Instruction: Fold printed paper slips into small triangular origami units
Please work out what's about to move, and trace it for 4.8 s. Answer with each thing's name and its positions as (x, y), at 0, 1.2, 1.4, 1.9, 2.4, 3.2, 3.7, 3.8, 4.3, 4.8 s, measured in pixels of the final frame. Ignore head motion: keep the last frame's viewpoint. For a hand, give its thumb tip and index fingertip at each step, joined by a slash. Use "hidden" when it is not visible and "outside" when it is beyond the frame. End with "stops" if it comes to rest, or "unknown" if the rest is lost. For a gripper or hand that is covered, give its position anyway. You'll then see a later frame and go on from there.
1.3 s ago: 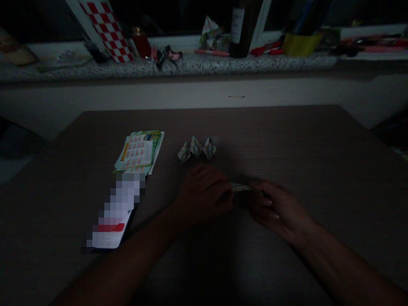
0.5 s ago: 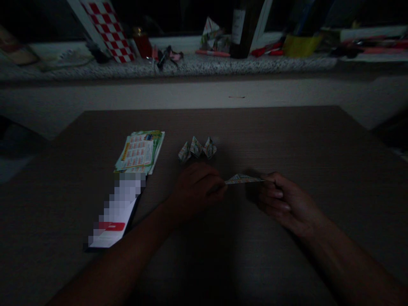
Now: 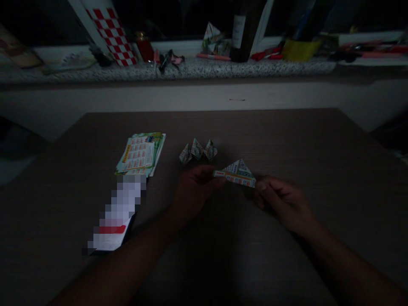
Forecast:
folded printed paper slip: (237, 173) (243, 180) (243, 181) (241, 180) (235, 176) (235, 174) (234, 173) (233, 174) (231, 178) (233, 177)
left hand: (226, 179)/(221, 173) (226, 183)/(223, 178) (228, 186)/(225, 185) (226, 181)/(224, 193) (222, 180)/(219, 190) (221, 176)/(212, 191) (220, 183)/(218, 180) (219, 181)/(218, 180) (221, 182)/(218, 180) (222, 186)/(222, 182)
right hand: (258, 184)/(259, 202) (254, 189)/(254, 184) (253, 189)/(253, 184) (252, 187)/(253, 181) (247, 186)/(249, 176) (250, 185)/(252, 181) (251, 180)/(252, 177) (250, 181)/(249, 178) (248, 183)/(246, 182) (246, 185)/(247, 182)

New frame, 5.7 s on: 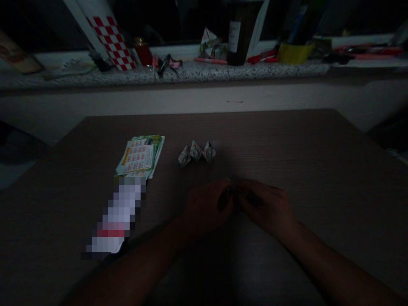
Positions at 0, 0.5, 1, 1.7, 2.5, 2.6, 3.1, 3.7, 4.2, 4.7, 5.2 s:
folded printed paper slip: (229, 188) (233, 196) (235, 190) (233, 190) (234, 189) (234, 191) (233, 197) (235, 200) (237, 196) (234, 195) (233, 195)
left hand: (230, 198)/(233, 186) (233, 206)/(237, 191) (223, 197)/(228, 186) (227, 183)/(229, 192) (230, 190)/(231, 189) (232, 196)/(232, 185) (234, 195)/(233, 194) (237, 204)/(238, 202) (239, 209)/(239, 207) (241, 209)/(236, 215) (242, 207)/(237, 216)
right hand: (241, 195)/(233, 188) (240, 202)/(232, 193) (244, 196)/(238, 187) (240, 191)/(238, 183) (241, 191)/(239, 188) (240, 195)/(237, 191) (240, 194)/(238, 196) (244, 193)/(244, 198) (246, 190)/(245, 194) (244, 189)/(243, 192) (244, 190)/(241, 193)

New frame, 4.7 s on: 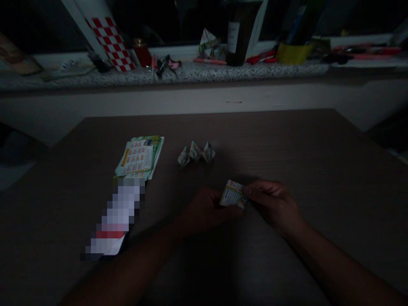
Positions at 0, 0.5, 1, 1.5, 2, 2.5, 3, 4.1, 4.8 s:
folded printed paper slip: (234, 196) (233, 196) (233, 204) (234, 208) (237, 214) (238, 216) (238, 216) (237, 201) (240, 206)
left hand: (241, 210)/(236, 216) (241, 208)/(237, 217) (235, 201)/(238, 207) (231, 195)/(228, 207) (235, 201)/(232, 209) (236, 203)/(234, 210) (237, 203)/(234, 209) (228, 192)/(227, 196) (232, 196)/(226, 203)
right hand: (244, 190)/(243, 193) (243, 191)/(241, 194) (242, 199)/(242, 203) (241, 201)/(241, 204) (244, 204)/(243, 206) (244, 207)/(245, 210) (245, 206)/(245, 210) (241, 193)/(241, 195) (244, 194)/(245, 206)

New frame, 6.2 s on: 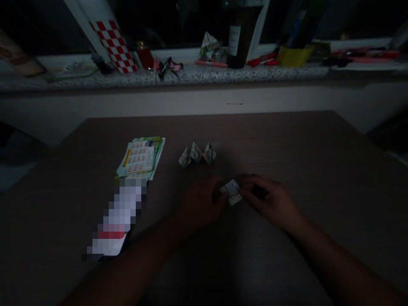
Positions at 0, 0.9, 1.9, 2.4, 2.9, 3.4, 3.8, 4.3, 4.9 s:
left hand: (226, 194)/(224, 182) (228, 203)/(230, 200) (234, 204)/(235, 188) (232, 204)/(234, 188) (233, 204)/(234, 186) (233, 203)/(234, 186) (232, 202)/(234, 186) (221, 195)/(233, 186) (222, 195)/(229, 186)
right hand: (242, 192)/(239, 185) (244, 202)/(236, 195) (240, 202)/(237, 196) (242, 194)/(242, 197) (240, 199)/(241, 203) (243, 192)/(245, 196) (237, 200)/(233, 192) (237, 200)/(234, 190) (238, 203)/(231, 184)

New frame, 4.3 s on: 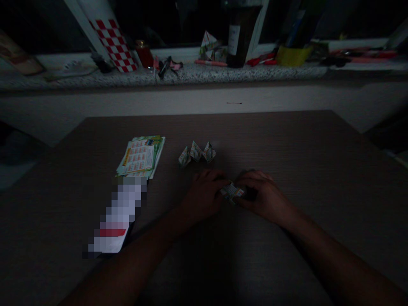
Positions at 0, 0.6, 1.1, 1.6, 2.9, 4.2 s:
left hand: (221, 193)/(232, 184) (222, 193)/(229, 184) (221, 194)/(231, 188) (228, 200)/(229, 195) (225, 185)/(220, 183) (229, 193)/(232, 182)
right hand: (236, 198)/(234, 189) (238, 201)/(231, 183) (241, 203)/(235, 191) (240, 200)/(237, 194) (237, 183)/(240, 188) (233, 184)/(241, 190)

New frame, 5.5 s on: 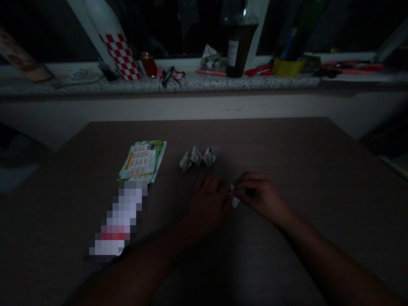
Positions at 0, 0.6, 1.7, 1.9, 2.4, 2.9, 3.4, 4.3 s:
left hand: (232, 197)/(232, 189) (225, 193)/(221, 191) (225, 192)/(221, 194) (222, 192)/(220, 194) (223, 193)/(221, 189) (229, 192)/(228, 191) (226, 193)/(224, 200) (231, 196)/(227, 193)
right hand: (235, 193)/(235, 193) (232, 192)/(234, 192) (231, 191)/(234, 192) (231, 191)/(234, 192) (231, 193)/(228, 186) (234, 190)/(241, 185) (231, 196)/(239, 190) (234, 193)/(235, 184)

